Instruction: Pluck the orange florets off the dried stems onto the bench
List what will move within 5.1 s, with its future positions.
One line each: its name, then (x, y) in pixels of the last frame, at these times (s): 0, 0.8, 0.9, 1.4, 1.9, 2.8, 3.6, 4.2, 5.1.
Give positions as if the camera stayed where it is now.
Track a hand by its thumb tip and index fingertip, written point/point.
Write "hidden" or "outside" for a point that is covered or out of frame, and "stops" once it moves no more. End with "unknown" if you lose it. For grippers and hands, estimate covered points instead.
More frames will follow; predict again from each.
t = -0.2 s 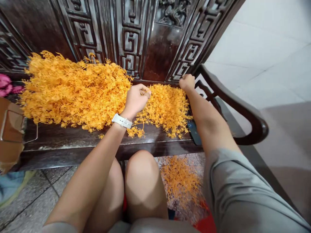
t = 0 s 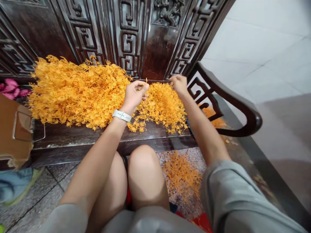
orange floret stem: (139, 109) (126, 87) (130, 89) (137, 90) (146, 105) (145, 105) (142, 106) (130, 86) (131, 86)
left hand: (148, 85)/(147, 86) (130, 78)/(128, 81) (132, 79)/(129, 81) (142, 75)/(138, 83) (156, 103)/(150, 103) (155, 102)/(147, 101) (155, 96)/(148, 100) (130, 88)/(127, 92) (130, 82)/(128, 86)

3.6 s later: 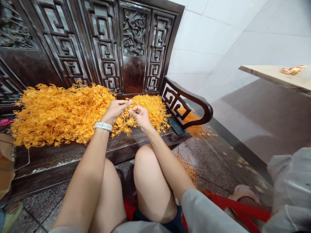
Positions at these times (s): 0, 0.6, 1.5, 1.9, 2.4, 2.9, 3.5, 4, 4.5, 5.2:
orange floret stem: (126, 111) (115, 98) (115, 98) (116, 95) (119, 94) (128, 99) (127, 116) (132, 119) (132, 124) (112, 92)
left hand: (134, 101)/(131, 107) (115, 100)/(113, 103) (114, 95)/(113, 99) (113, 91)/(117, 100) (116, 88)/(123, 100) (135, 111)/(130, 108) (131, 117)/(130, 115) (139, 116)/(133, 117) (143, 116)/(135, 117) (120, 95)/(118, 96)
right hand: (128, 109)/(132, 112) (129, 151)/(127, 148) (148, 119)/(141, 121) (138, 107)/(136, 108) (132, 107)/(133, 112) (134, 107)/(136, 108) (130, 112)/(131, 109) (136, 107)/(140, 109) (149, 99)/(150, 104) (146, 99)/(147, 101)

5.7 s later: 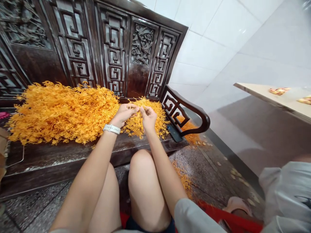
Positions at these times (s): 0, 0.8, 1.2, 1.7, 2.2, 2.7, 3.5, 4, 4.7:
orange floret stem: (134, 106) (132, 115) (119, 96) (125, 119) (134, 114) (121, 108) (134, 111) (115, 100) (124, 92)
left hand: (143, 110)/(138, 110) (133, 106)/(131, 107) (124, 97)/(123, 101) (136, 115)/(133, 116) (140, 112)/(139, 111) (125, 96)/(122, 99) (146, 111)/(142, 103) (120, 96)/(118, 96) (124, 90)/(128, 92)
right hand: (140, 107)/(141, 109) (136, 112)/(140, 116) (151, 118)/(146, 121) (141, 109)/(139, 110) (154, 139)/(154, 142) (150, 112)/(152, 114) (146, 111)/(148, 114) (156, 130)/(147, 140) (129, 120)/(130, 121)

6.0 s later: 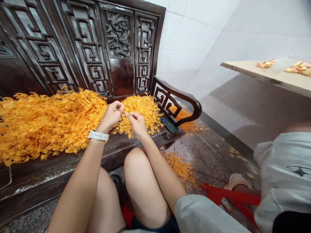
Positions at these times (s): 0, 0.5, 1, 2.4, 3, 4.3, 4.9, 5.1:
orange floret stem: (134, 107) (132, 111) (134, 115) (135, 106) hidden hidden hidden hidden
branched orange floret stem: hidden hidden hidden hidden (124, 96) (119, 101) (98, 88) (80, 83)
left hand: (125, 108)/(124, 109) (123, 105)/(122, 106) (125, 110)/(120, 114) (134, 109)/(135, 111) (111, 105)/(112, 107) (124, 104)/(115, 103) (115, 102)/(109, 101) (111, 100)/(103, 99)
right hand: (126, 113)/(126, 117) (124, 119)/(126, 114) (138, 110)/(135, 114) (136, 106)/(131, 113) (143, 99)/(140, 113) (139, 97)/(132, 100) (124, 97)/(125, 105) (119, 101)/(121, 109)

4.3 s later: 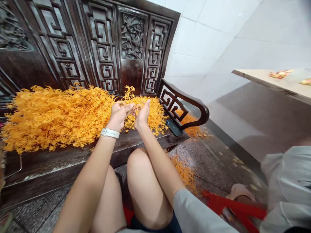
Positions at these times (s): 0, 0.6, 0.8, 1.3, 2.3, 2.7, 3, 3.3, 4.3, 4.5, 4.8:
branched orange floret stem: (129, 100) (112, 86) (95, 81) (87, 93) (104, 92) (108, 98) (114, 94) (120, 94) (123, 98) (122, 102) (112, 88)
left hand: (134, 104)/(125, 103) (126, 101)/(120, 100) (122, 99)/(114, 98) (102, 97)/(93, 96) (114, 100)/(109, 98) (106, 101)/(104, 97) (112, 97)/(111, 100) (123, 97)/(120, 101) (130, 106)/(125, 109) (128, 107)/(127, 107) (114, 101)/(114, 103)
right hand: (149, 98)/(141, 100) (136, 97)/(136, 105) (131, 100)/(131, 108) (161, 146)/(152, 144) (124, 116)/(125, 120) (126, 121)/(119, 129) (133, 104)/(132, 106) (129, 105)/(131, 112) (134, 106)/(137, 113) (130, 108)/(134, 114) (130, 151)/(133, 157)

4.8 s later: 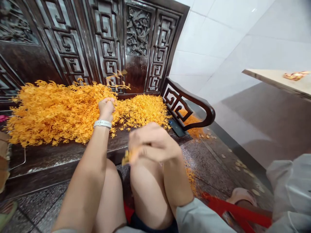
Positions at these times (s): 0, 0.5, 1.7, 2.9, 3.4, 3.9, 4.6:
branched orange floret stem: (116, 85) (118, 96) (132, 99) (131, 96) (137, 89) (127, 97) (133, 103)
left hand: (117, 99)/(117, 100) (114, 91)/(111, 94) (146, 108)/(141, 104) (148, 106)/(141, 108) (146, 103)/(144, 104) (136, 101)/(136, 104) (139, 106)/(135, 105)
right hand: (133, 153)/(135, 158) (147, 99)/(141, 101) (146, 101)/(143, 103) (145, 104)/(143, 109) (140, 105)/(141, 108) (137, 103)/(137, 110) (143, 100)/(141, 109)

